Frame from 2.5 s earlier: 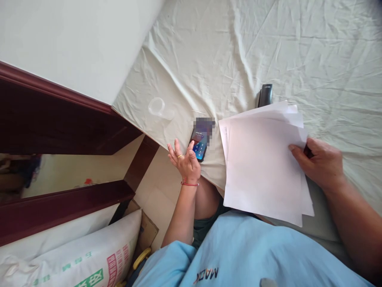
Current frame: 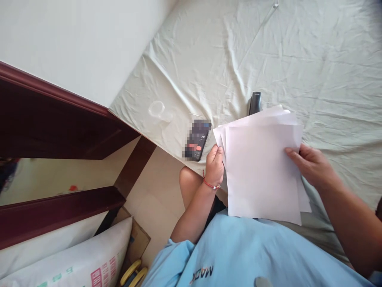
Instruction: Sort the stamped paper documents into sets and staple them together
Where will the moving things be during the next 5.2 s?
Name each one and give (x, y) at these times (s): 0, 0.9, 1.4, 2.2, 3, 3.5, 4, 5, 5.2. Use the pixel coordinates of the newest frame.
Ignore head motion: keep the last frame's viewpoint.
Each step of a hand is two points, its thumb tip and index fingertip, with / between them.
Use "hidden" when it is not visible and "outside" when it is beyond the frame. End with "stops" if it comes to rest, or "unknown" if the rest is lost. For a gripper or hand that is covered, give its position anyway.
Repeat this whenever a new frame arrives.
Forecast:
stack of white paper sheets: (261, 166) (260, 160) (266, 158) (263, 163) (261, 163) (262, 165) (260, 171) (264, 175) (265, 175)
left hand: (224, 143)/(226, 147) (222, 141)/(222, 143) (227, 141)/(225, 145) (229, 142)/(228, 148) (224, 142)/(227, 151) (232, 147)/(230, 144) (240, 150)/(239, 150) (247, 150)/(238, 156) (247, 150)/(238, 159)
right hand: (285, 149)/(283, 151) (288, 132)/(290, 133) unknown

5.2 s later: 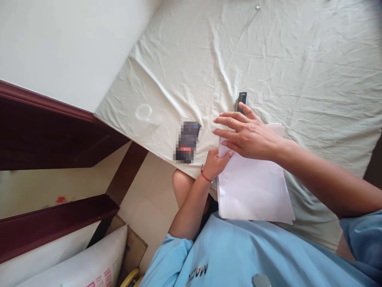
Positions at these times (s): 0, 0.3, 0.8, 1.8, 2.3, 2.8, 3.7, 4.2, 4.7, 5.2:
stack of white paper sheets: (252, 174) (251, 176) (254, 177) (255, 171) (255, 170) (261, 167) (268, 166) (269, 166) (253, 170) (247, 165)
left hand: (235, 150)/(227, 159) (234, 150)/(231, 152) (239, 153)/(233, 155) (228, 139)/(234, 148) (233, 153)/(232, 162) (239, 150)/(237, 157) (246, 149)/(242, 154) unknown
right hand: (225, 139)/(217, 133) (227, 138)/(232, 141) (219, 140)/(223, 137) (236, 129)/(243, 135) (246, 120)/(247, 127) (254, 119)/(252, 124) (257, 115)/(254, 118) (253, 122)/(234, 118) (296, 131)/(296, 125) (265, 139)/(265, 139)

